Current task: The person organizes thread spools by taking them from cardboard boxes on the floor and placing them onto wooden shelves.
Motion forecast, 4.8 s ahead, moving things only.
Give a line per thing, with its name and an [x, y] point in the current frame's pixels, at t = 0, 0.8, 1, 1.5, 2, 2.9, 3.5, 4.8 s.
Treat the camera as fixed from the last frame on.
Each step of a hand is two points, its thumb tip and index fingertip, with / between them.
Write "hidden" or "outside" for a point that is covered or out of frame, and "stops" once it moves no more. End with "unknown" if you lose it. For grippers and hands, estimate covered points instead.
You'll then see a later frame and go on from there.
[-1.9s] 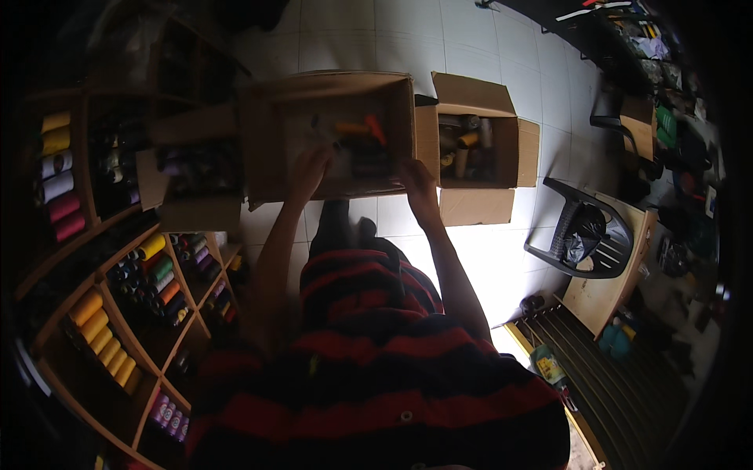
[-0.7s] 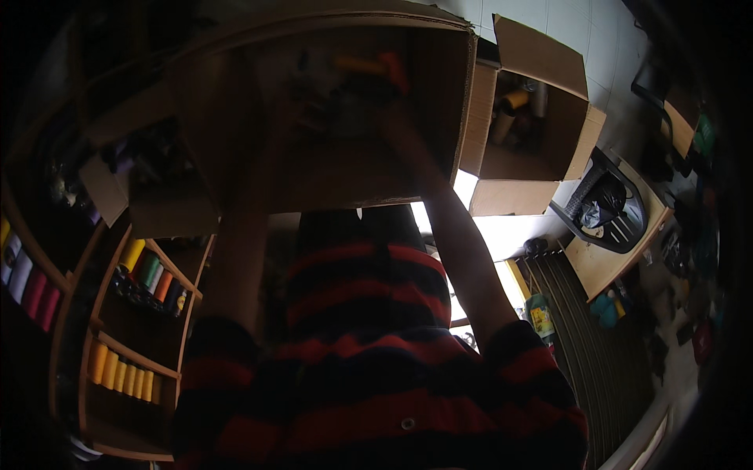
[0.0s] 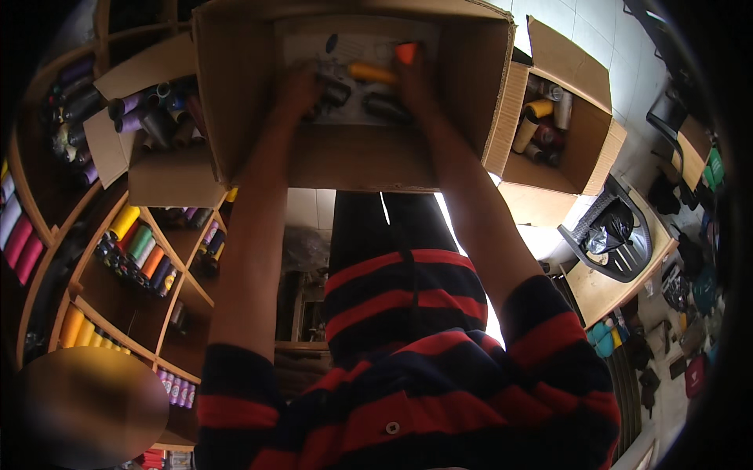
orange thread spool: [407, 55] [373, 108] [289, 173] [223, 325] [228, 355] [155, 289] [161, 299] [161, 299]
slim golden yellow thread spool: [372, 73] [269, 153] [234, 244] [246, 333] [255, 350] [244, 318] [229, 311] [193, 325]
left hand: [320, 82]/[315, 62] [271, 128]/[241, 106] [206, 232]/[195, 208] [230, 336]/[222, 320] [245, 355]/[239, 342] [238, 323]/[233, 312] [222, 326]/[218, 311] [236, 326]/[233, 317]
right hand: [397, 77]/[393, 57] [360, 103]/[364, 46] [274, 153]/[268, 139] [237, 330]/[215, 304] [233, 356]/[224, 341] [161, 289]/[151, 284] [205, 322]/[202, 315] [193, 317]/[185, 316]

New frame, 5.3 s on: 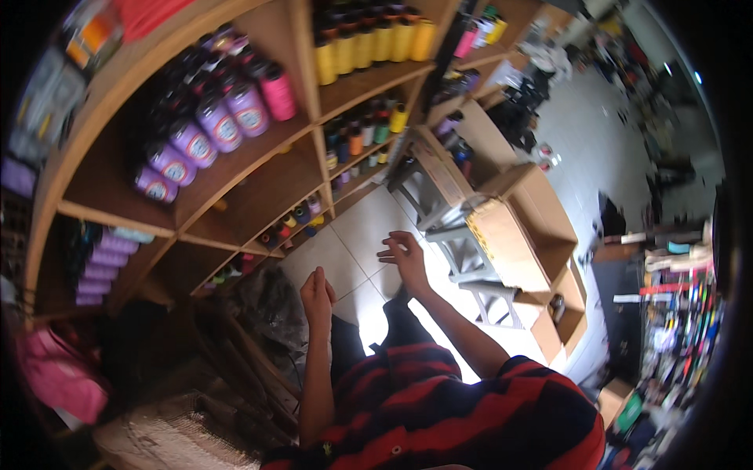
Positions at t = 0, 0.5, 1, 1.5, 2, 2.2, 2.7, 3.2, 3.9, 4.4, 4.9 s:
maroon thread spool: hidden hidden [506, 224] [506, 224] [517, 220] [521, 219] [531, 215] [573, 210] [558, 273] [353, 372] [297, 326]
thick dark gray thread spool: hidden hidden [515, 259] [515, 259] [510, 256] [508, 256] [504, 254] [559, 255] [536, 293] [406, 312] [303, 230]
slim dark thread spool with round label: hidden [512, 233] [512, 233] [512, 233] [512, 233] [512, 233] [511, 233] [571, 232] [524, 259] [357, 314] [309, 299]
left hand: [319, 269]/[329, 287] [428, 263]/[428, 280] [530, 234]/[526, 243] [479, 234]/[480, 234] [474, 239]/[473, 237] [483, 234]/[483, 231] [513, 218]/[506, 225] [542, 207]/[542, 218] [505, 259]/[508, 246] [328, 331]/[344, 296] [289, 319]/[300, 290]
right hand: [391, 242]/[391, 234] [518, 291]/[517, 286] [554, 316]/[551, 312] [526, 256]/[526, 255] [487, 266]/[492, 259] [496, 261]/[501, 256] [493, 246]/[495, 239] [551, 261]/[550, 242] [536, 304]/[513, 283] [410, 315]/[383, 286] [302, 238]/[296, 212]

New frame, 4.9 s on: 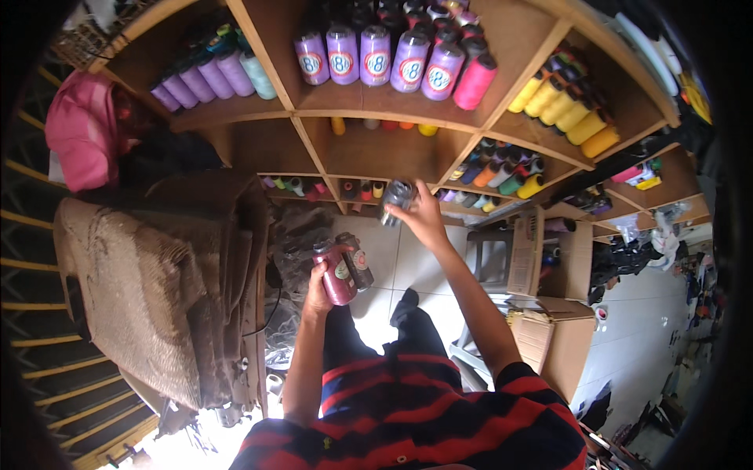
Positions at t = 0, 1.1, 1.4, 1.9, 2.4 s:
maroon thread spool: [335, 274] [336, 208] [346, 175] [350, 188] [341, 192]
thick dark gray thread spool: [397, 202] [351, 122] stops
slim dark thread spool with round label: [355, 261] [352, 218] [355, 176] [373, 129] [373, 125]
left hand: [321, 262]/[349, 248] [327, 227]/[351, 218] [337, 179]/[351, 169] [350, 194]/[357, 181] [343, 196]/[347, 187]
right hand: [388, 208]/[400, 183] [354, 129]/[369, 115] [358, 195]/[361, 183] [364, 143]/[377, 124] [364, 140]/[380, 117]

